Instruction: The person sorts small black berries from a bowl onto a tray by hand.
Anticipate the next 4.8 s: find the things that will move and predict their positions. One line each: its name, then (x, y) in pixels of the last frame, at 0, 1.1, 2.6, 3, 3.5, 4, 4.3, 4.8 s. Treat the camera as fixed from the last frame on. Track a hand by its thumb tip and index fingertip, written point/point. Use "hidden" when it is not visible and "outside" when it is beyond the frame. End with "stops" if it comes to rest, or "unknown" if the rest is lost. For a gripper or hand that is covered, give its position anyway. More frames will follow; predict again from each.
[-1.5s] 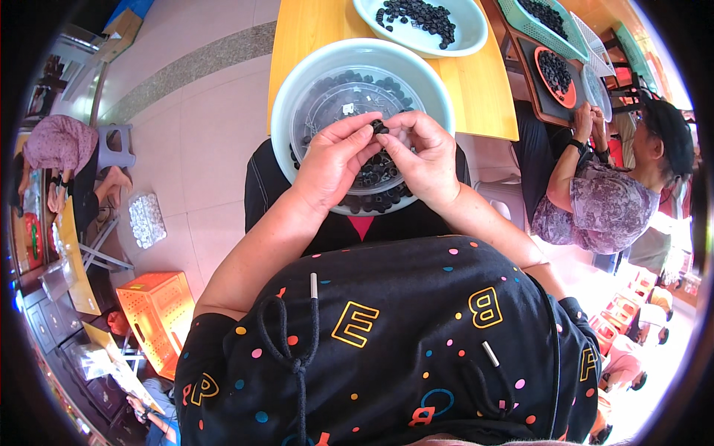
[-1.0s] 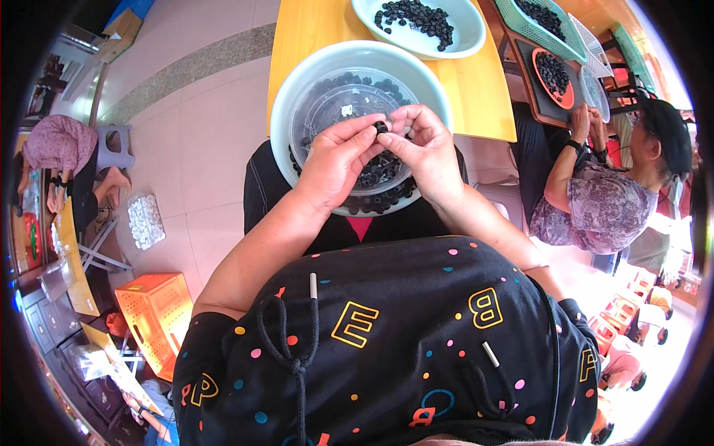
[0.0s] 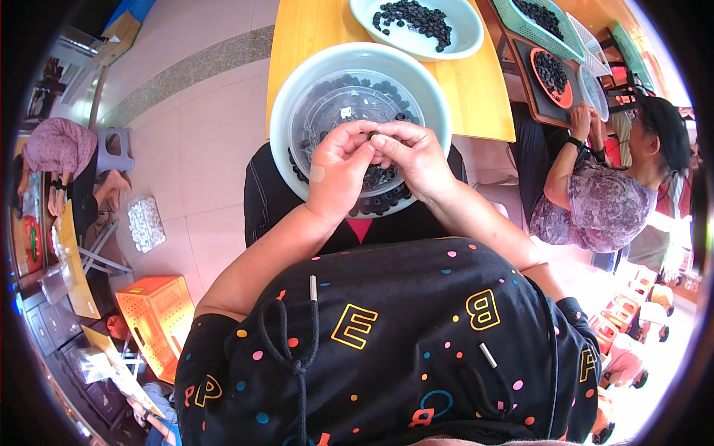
small round black piece: hidden (344, 145) (364, 128) (325, 99) (344, 92) (379, 125) (379, 129) hidden
left hand: (379, 141)/(382, 124) (346, 146)/(346, 134) (368, 130)/(365, 118) (326, 87)/(337, 86) (353, 92)/(344, 85) (382, 129)/(386, 119) stops
right hand: (381, 136)/(374, 131) (386, 116)/(384, 108) (394, 117)/(391, 112) (395, 112)/(396, 114) (394, 117)/(393, 117) (392, 120)/(393, 123) (390, 125)/(393, 126) (391, 128)/(389, 126)

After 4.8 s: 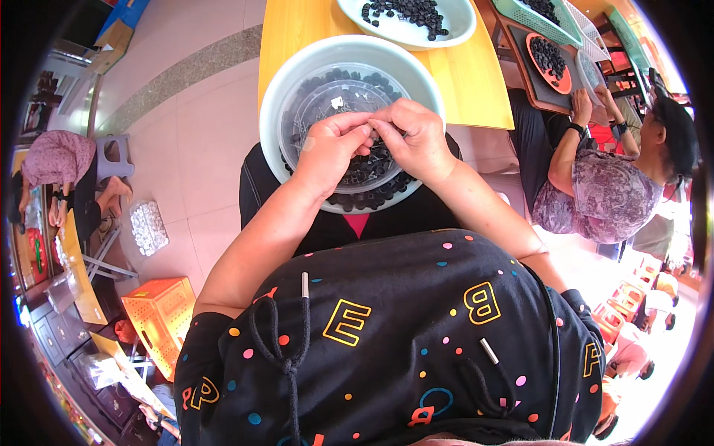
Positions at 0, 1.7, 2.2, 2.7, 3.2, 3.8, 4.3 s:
left hand: (372, 126)/(381, 116) (360, 125)/(370, 99) (357, 117)/(374, 111) (359, 120)/(369, 108) stops
right hand: (382, 120)/(380, 118) (375, 133)/(376, 121) (376, 131)/(381, 118) stops

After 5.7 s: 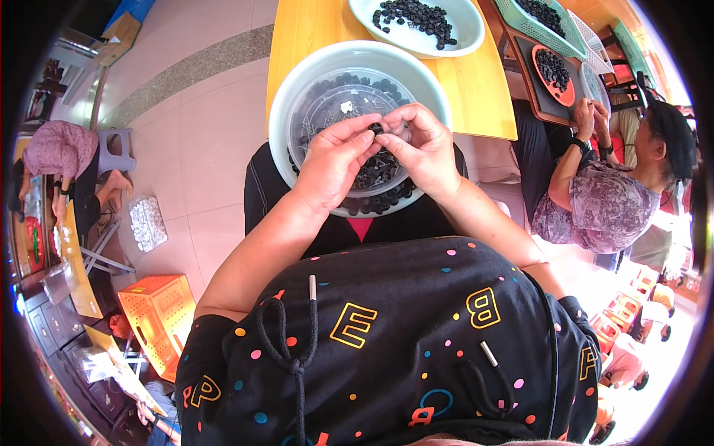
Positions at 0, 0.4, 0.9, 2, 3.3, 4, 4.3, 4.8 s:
small round black piece: hidden hidden hidden hidden (327, 117) (336, 121) (349, 125) (359, 131)
left hand: (371, 129)/(381, 115) (373, 132)/(383, 113) (376, 134)/(386, 115) (340, 132)/(345, 106) (325, 114)/(330, 106) (334, 120)/(343, 110) (345, 124)/(355, 115) (355, 129)/(366, 121)
right hand: (386, 137)/(388, 118) (383, 134)/(388, 114) (384, 133)/(380, 117) (380, 134)/(378, 130) (376, 134)/(375, 130) (368, 132)/(371, 127) (369, 127)/(372, 125) (376, 126)/(373, 122)

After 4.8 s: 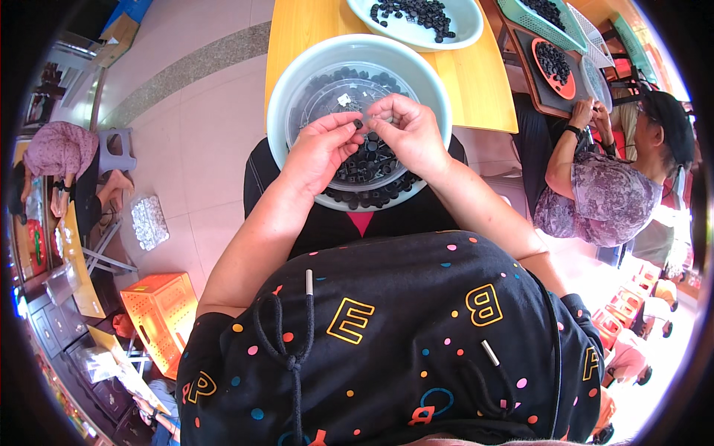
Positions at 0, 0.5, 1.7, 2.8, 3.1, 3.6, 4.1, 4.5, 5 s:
small round black piece: (358, 124) (363, 128) (392, 109) (384, 118) (380, 119) (374, 126) stops
left hand: (354, 122)/(365, 114) (359, 126)/(370, 117) (369, 156)/(367, 145) (351, 123)/(359, 115) (350, 121)/(357, 109) (359, 123)/(369, 111) stops
right hand: (375, 118)/(372, 114) (376, 120)/(374, 119) (397, 116)/(387, 99) (387, 121)/(386, 113) (386, 120)/(385, 112) (382, 129)/(382, 119) (384, 128)/(383, 119) (386, 127)/(385, 118) (382, 129)/(379, 119)

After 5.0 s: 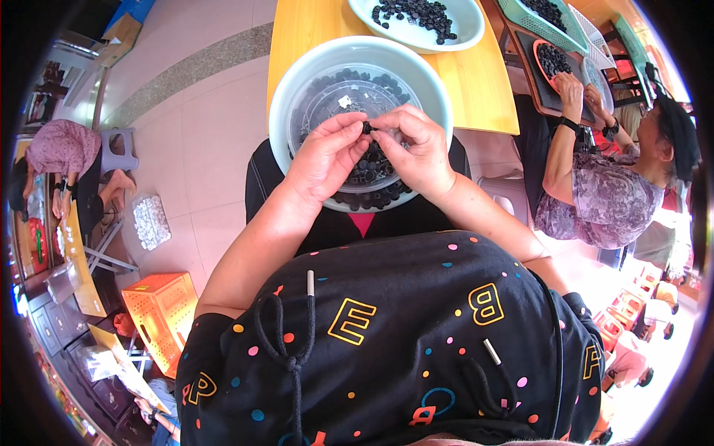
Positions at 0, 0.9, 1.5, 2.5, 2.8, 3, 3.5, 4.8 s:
right hand: (383, 131)/(380, 122) (377, 133)/(380, 125) (379, 131)/(381, 126) (379, 131)/(383, 128) (380, 131)/(384, 128) (380, 132)/(384, 130) (383, 128)/(382, 108) (390, 132)/(395, 120)

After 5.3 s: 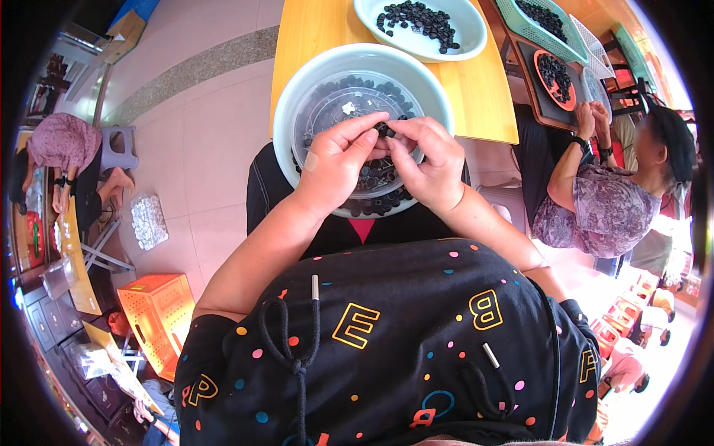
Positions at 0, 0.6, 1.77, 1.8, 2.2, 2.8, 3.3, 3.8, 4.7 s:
small round black piece: (389, 133) (388, 131) (381, 134) (381, 133) (380, 129) (383, 132) (382, 135) (381, 144) (379, 153)
small round black piece: (380, 128) (375, 127) (374, 128) (374, 128) (377, 128) (379, 131) (379, 134) (379, 144) (377, 151)
left hand: (378, 130)/(391, 113) (367, 123)/(384, 114) (377, 132)/(385, 115) (377, 131)/(385, 114) (378, 133)/(389, 114) (380, 138)/(394, 117) (379, 140)/(393, 125) (383, 149)/(391, 137) (377, 160)/(385, 143)
right hand: (396, 138)/(397, 123) (396, 136)/(396, 122) (388, 141)/(393, 128) (389, 141)/(393, 127) (388, 138)/(392, 110) (390, 139)/(388, 112) (388, 141)/(386, 117) (389, 149)/(383, 129) (384, 158)/(378, 137)

